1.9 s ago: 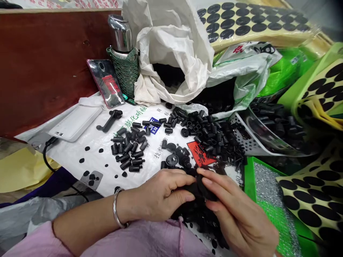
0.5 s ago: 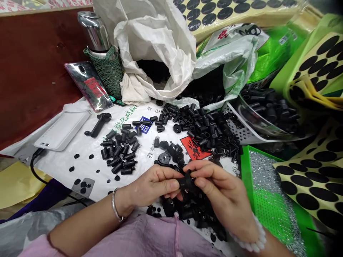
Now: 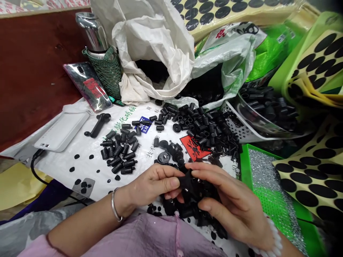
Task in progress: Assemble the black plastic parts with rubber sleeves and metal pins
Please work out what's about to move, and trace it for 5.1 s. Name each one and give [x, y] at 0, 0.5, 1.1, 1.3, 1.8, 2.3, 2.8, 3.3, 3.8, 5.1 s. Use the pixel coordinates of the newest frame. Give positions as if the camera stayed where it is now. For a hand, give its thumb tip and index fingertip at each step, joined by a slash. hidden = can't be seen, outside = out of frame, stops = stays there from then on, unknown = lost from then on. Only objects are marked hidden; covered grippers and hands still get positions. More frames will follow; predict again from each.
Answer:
black wheel and sleeve assembly: [189, 184] [189, 186] [186, 183] [185, 184] [183, 184] [209, 179] hidden hidden hidden hidden
left hand: [181, 180]/[189, 187] [180, 185]/[188, 182] [181, 183]/[189, 183] [182, 183]/[187, 189] [179, 183]/[183, 189] [163, 156]/[169, 151] [169, 160]/[173, 157] [165, 159]/[168, 155] [166, 160]/[169, 158] [169, 161]/[165, 150]
right hand: [202, 198]/[195, 175] [198, 199]/[190, 171] [197, 194]/[188, 172] [198, 195]/[185, 173] [193, 193]/[183, 171] [213, 183]/[209, 168] [238, 162]/[232, 155] [222, 161]/[225, 161] [217, 144]/[218, 142] [221, 166]/[221, 163]

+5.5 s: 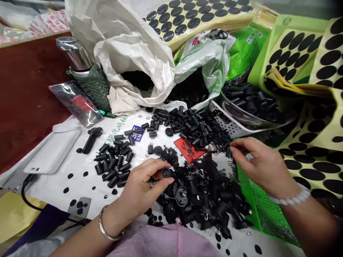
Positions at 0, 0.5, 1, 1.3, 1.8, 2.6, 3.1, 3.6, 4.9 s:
black cylindrical sleeve: [167, 173] [132, 153] [127, 162] [139, 170] [141, 203] hidden hidden hidden hidden
thin metal pin: [229, 151] [194, 161] [181, 149] [162, 160] [168, 163] [194, 158] [201, 156] [202, 164] [187, 185]
black plastic wheel disc: hidden hidden hidden hidden hidden hidden [174, 135] [180, 161] [176, 179]
left hand: [170, 178]/[170, 168] [140, 158]/[140, 151] [133, 166]/[133, 157] [144, 174]/[145, 163] [145, 211]/[146, 202] [171, 135]/[172, 135] [174, 131]/[172, 136] [177, 162]/[173, 156] [177, 175]/[186, 171]
right hand: [232, 150]/[229, 147] [204, 159]/[199, 156] [186, 149]/[185, 146] [171, 159]/[168, 157] [177, 163]/[174, 161] [203, 158]/[197, 157] [212, 155]/[205, 155] [216, 164]/[208, 161] [210, 203]/[188, 192]

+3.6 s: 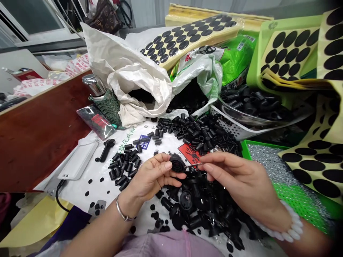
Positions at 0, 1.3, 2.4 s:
thin metal pin: [195, 165] [182, 184] hidden
black plastic wheel disc: [177, 163] [174, 180] [178, 187]
left hand: [173, 165]/[171, 160] [174, 176]/[184, 173] [178, 194]/[182, 179]
right hand: [206, 164]/[201, 162] [202, 200]/[183, 191] [186, 188]/[183, 193]

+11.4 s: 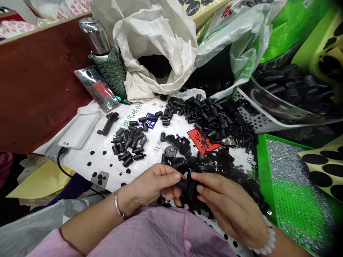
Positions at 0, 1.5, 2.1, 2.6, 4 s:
black cylindrical sleeve: [182, 184] [184, 182] [185, 182] [184, 179] [184, 174]
black plastic wheel disc: [192, 187] [194, 183] [193, 184] [190, 178] [193, 176]
left hand: [182, 175]/[187, 185] [183, 178]/[190, 188] [185, 178]/[181, 195] [181, 178]/[190, 184] [177, 176]/[187, 168]
right hand: [206, 195]/[197, 192] [205, 190]/[198, 184] [199, 197]/[191, 173] [192, 190]/[190, 164] [199, 172]/[189, 178]

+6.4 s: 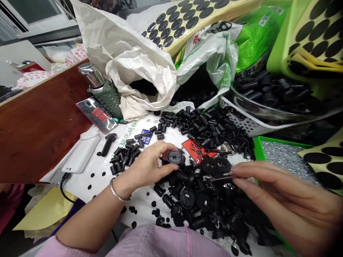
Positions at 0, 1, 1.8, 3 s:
black wheel disc with metal insert: [174, 157] [190, 185] [192, 186] [196, 188]
left hand: [173, 162]/[175, 149] [191, 197]/[199, 178] [188, 192]/[203, 174] [190, 190]/[196, 194]
right hand: [243, 183]/[239, 178] [205, 194]/[196, 189] [204, 190]/[196, 188] [204, 213]/[202, 181]

